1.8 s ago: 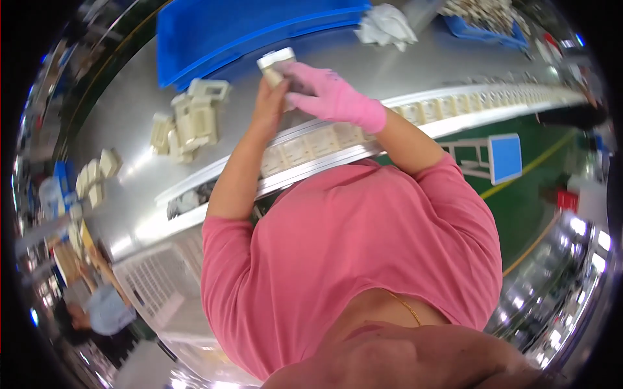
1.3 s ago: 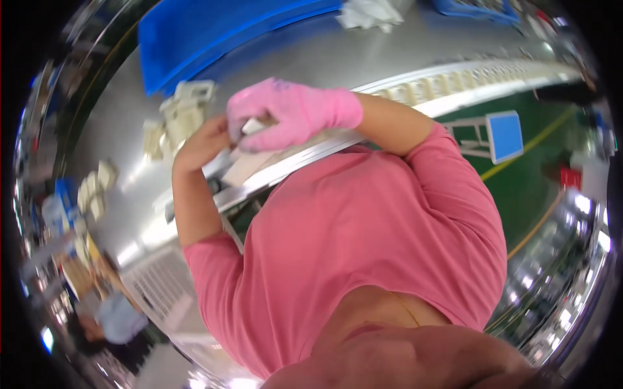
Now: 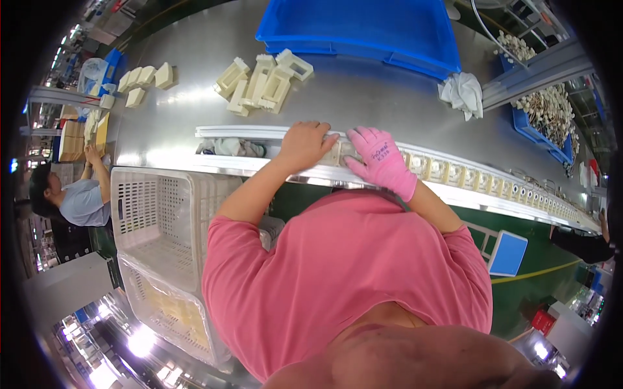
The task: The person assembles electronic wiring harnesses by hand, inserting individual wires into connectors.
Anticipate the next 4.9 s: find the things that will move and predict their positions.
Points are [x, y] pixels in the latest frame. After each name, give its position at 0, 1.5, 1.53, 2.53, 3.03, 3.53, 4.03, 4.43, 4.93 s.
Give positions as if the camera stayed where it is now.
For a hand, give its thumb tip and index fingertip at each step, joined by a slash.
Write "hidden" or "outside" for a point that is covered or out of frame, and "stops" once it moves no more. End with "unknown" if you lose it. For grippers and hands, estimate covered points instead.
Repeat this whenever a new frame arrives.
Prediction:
stack of cream plastic panels: [165, 76] [165, 76] [165, 76] [175, 75] [194, 76] [212, 60] [362, 92] [375, 111] [404, 113]
left hand: [333, 137]/[325, 130] [181, 82]/[176, 81] [179, 82]/[174, 81] [178, 87]/[170, 63] [201, 85]/[180, 75] [224, 71]/[212, 57] [369, 101]/[370, 98] [354, 102]/[352, 105] [274, 73]/[276, 65]
right hand: [349, 160]/[353, 132] [215, 152]/[206, 128] [214, 153]/[205, 129] [224, 158]/[215, 143] [216, 155]/[208, 137] [219, 136]/[216, 112] [354, 81]/[371, 61] [371, 98]/[379, 83] [399, 105]/[408, 92]

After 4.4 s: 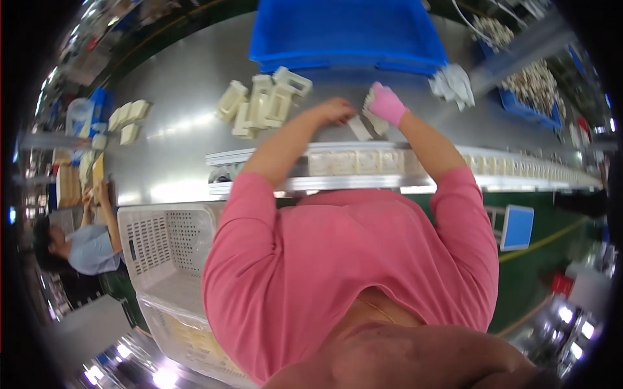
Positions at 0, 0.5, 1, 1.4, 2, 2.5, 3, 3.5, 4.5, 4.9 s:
stack of cream plastic panels: [376, 117] [403, 114] stops
cream plastic housing frame: hidden [262, 93] [267, 91] [326, 92] [344, 100] [336, 107] [271, 153] hidden hidden hidden
cream plastic housing frame: hidden hidden hidden hidden [278, 115] [278, 115] [278, 115] [278, 115] [288, 79] [326, 95]
cream plastic panel: hidden [374, 119] [374, 119] [357, 122] [345, 109] [334, 114] hidden hidden hidden hidden
cream plastic panel: [358, 128] [358, 128] [358, 128] [358, 128] [358, 128] [358, 128] [358, 128] hidden hidden [336, 102]
left hand: [355, 111]/[353, 113] [273, 92]/[274, 84] [273, 90]/[269, 88] [320, 80]/[323, 79] [331, 97]/[341, 91] [338, 105]/[341, 101] [270, 145]/[274, 140] [274, 108]/[286, 98] [284, 78]/[285, 73] [317, 95]/[320, 91]
right hand: [371, 104]/[375, 89] [397, 107]/[403, 93] [404, 106]/[407, 94] [365, 118]/[364, 120] [349, 114]/[359, 92] [357, 114]/[356, 85] [279, 163]/[286, 150] [345, 134]/[345, 131] [331, 104]/[333, 100] [339, 95]/[340, 90]

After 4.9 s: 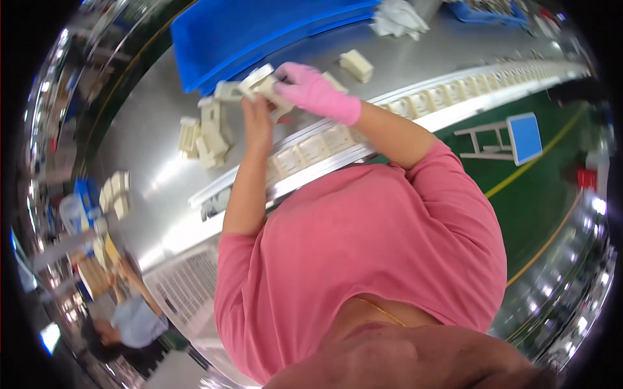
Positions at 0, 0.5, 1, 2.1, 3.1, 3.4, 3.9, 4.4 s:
cream plastic housing frame: [266, 91] [264, 92] [265, 92] [219, 175] [269, 166] [272, 164] [272, 161] [265, 164]
row of cream plastic housings: [399, 109] [399, 109] [399, 109] [399, 109] [387, 106] [392, 104] [390, 100] [385, 98]
left hand: [257, 95]/[261, 89] [248, 95]/[259, 82] [255, 95]/[261, 80] [207, 163]/[216, 157] [272, 164]/[266, 143] [273, 163]/[266, 142] [272, 160]/[266, 141] [265, 161]/[260, 143]
right hand: [275, 87]/[276, 80] [273, 93]/[272, 76] [274, 100]/[268, 81] [230, 188]/[241, 177] [315, 138]/[322, 128] [317, 136]/[322, 127] [317, 134]/[324, 128] [311, 137]/[318, 129]

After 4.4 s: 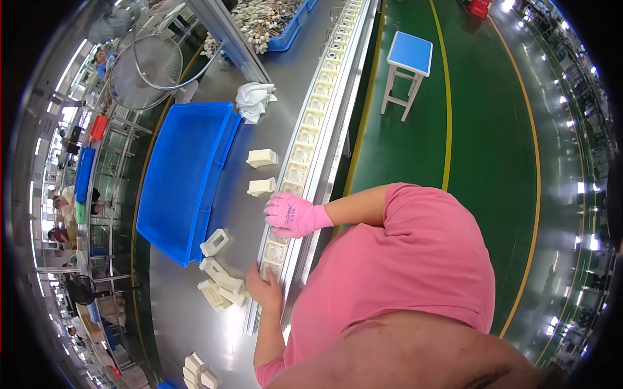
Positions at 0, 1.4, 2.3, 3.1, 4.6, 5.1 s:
cream plastic housing frame: [270, 271] [274, 269] [301, 150] [327, 74] hidden hidden
row of cream plastic housings: [302, 156] [310, 145] [322, 82] [338, 55] [324, 107] [324, 107]
blue-topped stool: [410, 53] [410, 53] [410, 53] [410, 53] [409, 69] [380, 67]
left hand: [268, 269]/[255, 262] [268, 267]/[255, 260] [298, 147]/[285, 141] [327, 74]/[317, 69] [402, 87]/[399, 90] [363, 89]/[358, 94]
right hand: [276, 230]/[274, 221] [281, 226]/[277, 217] [303, 122]/[295, 109] [356, 59]/[349, 45] [414, 46]/[419, 48] [382, 40]/[386, 46]

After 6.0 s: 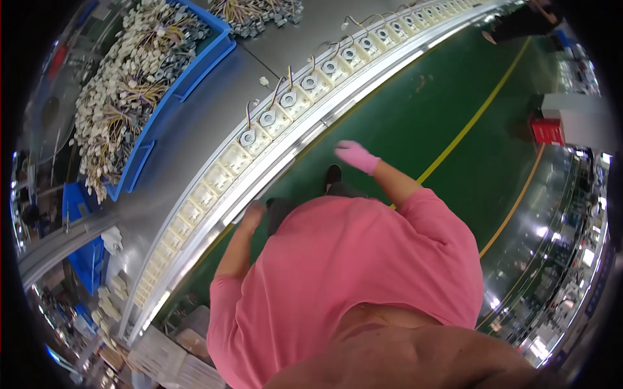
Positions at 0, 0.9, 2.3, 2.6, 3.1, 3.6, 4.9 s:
small gray motor with wire lead: hidden hidden [186, 135] [191, 143] [208, 155] [221, 163] [221, 161]
left hand: [260, 210]/[257, 205] [253, 84]/[256, 80] [173, 125]/[193, 104] [176, 137]/[192, 138] [211, 151]/[213, 164] [226, 166]/[221, 163] [230, 161]/[226, 157]
right hand: [333, 151]/[331, 149] [390, 54]/[383, 44] [202, 139]/[185, 121] [203, 143]/[192, 129] [221, 158]/[212, 144] [245, 160]/[236, 153] [241, 150]/[231, 145]

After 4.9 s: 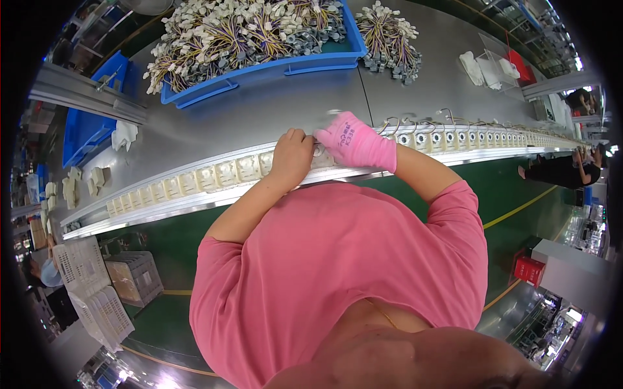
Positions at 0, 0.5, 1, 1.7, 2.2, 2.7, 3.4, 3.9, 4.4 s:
bundle of wired motors: [387, 41] [387, 41] [387, 41] [387, 41] [387, 41] [387, 47] [380, 53] [348, 88] [353, 92]
left hand: [310, 148]/[310, 143] [316, 145]/[313, 142] [315, 143]/[313, 140] [316, 148]/[316, 140] [310, 149]/[312, 140] [304, 152]/[307, 143] [310, 149]/[312, 144] [329, 104]/[331, 95] [336, 91]/[328, 91]
right hand: [331, 148]/[327, 139] [333, 145]/[331, 133] [330, 144]/[326, 138] [327, 145]/[326, 137] [388, 28]/[392, 23] [371, 27]/[378, 26] [393, 63]/[387, 54] [357, 81]/[354, 83] [354, 90]/[353, 93]

